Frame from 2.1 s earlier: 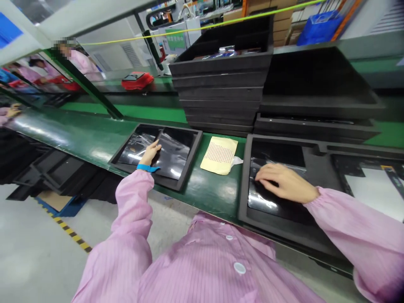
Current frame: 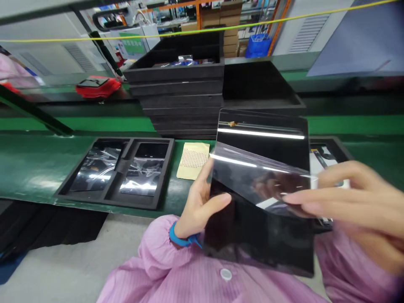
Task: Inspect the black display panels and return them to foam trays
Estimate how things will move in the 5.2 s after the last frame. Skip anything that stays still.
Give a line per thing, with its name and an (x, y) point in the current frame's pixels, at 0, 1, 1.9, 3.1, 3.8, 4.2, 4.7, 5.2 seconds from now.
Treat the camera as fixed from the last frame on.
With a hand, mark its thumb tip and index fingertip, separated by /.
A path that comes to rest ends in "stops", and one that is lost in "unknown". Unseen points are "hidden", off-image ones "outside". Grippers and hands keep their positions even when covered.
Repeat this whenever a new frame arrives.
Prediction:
black display panel: (262, 192) (251, 184) (283, 182) hidden (140, 167) stops
black display panel: (328, 168) (328, 168) (328, 168) (328, 168) (310, 170) (312, 179) (326, 177) hidden
left hand: (232, 193)/(217, 150) (200, 163)/(202, 144) (220, 164)/(223, 139) unknown

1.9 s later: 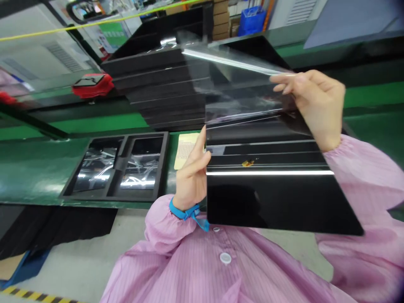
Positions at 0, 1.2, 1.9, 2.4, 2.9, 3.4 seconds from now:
black display panel: (268, 160) hidden (136, 163) stops
black display panel: (296, 148) (296, 148) (304, 149) (307, 157) (323, 153) hidden
right hand: (289, 81)/(286, 92) (249, 139)/(245, 139) (273, 130)/(274, 128) (276, 133)/(279, 128) (273, 131)/(278, 126) unknown

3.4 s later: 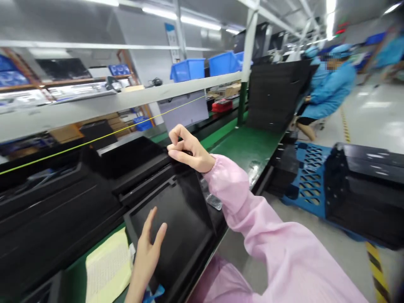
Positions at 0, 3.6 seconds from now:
black display panel: (193, 194) (104, 262)
left hand: (162, 224)/(156, 211) (87, 273)/(86, 254)
right hand: (164, 153)/(168, 150) (128, 212)/(145, 212)

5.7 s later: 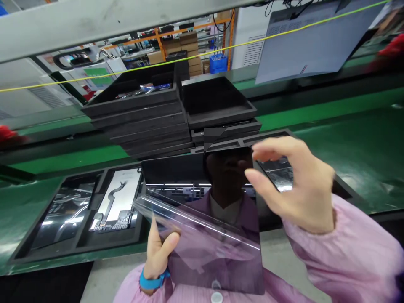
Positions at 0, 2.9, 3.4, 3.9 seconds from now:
black display panel: (205, 219) (57, 210) (53, 214) (69, 154)
left hand: (176, 225)/(167, 207) (96, 197)/(91, 193) (99, 189)/(90, 184) (121, 200)/(116, 193)

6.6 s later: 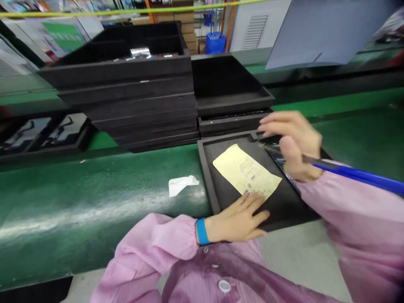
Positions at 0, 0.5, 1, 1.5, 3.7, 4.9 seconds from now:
black display panel: (287, 164) (287, 164) (287, 164) (287, 164) (287, 164) (306, 161)
yellow paper sheet: (246, 173) (252, 181) (239, 171) (234, 169) hidden (170, 180)
blue-capped pen: (328, 167) (277, 184) (226, 160) (254, 169) hidden (175, 184)
left hand: (268, 232)/(266, 209) (226, 172)/(224, 160) (257, 223)/(255, 222) (240, 219)/(242, 201) (245, 203)/(239, 181) (244, 212)/(245, 196)
right hand: (272, 142)/(256, 137) (274, 177)/(281, 176) (216, 148)/(219, 146) (224, 166)/(231, 172) unknown

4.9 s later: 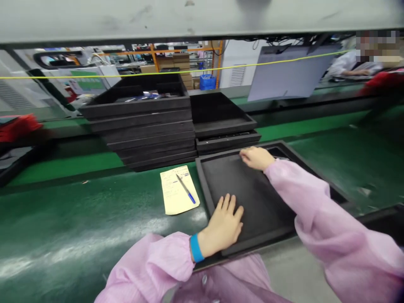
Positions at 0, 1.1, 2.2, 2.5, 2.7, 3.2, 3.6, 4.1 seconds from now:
black display panel: (290, 173) (207, 177) (249, 228) (242, 228) (241, 232) (244, 235) (243, 240) (243, 253)
left hand: (243, 224)/(242, 208) (211, 201)/(211, 198) (230, 232)/(192, 185) (205, 216)/(186, 184) (193, 215)/(184, 188) (184, 221)/(176, 197) (184, 234)/(174, 200) (189, 247)/(161, 218)

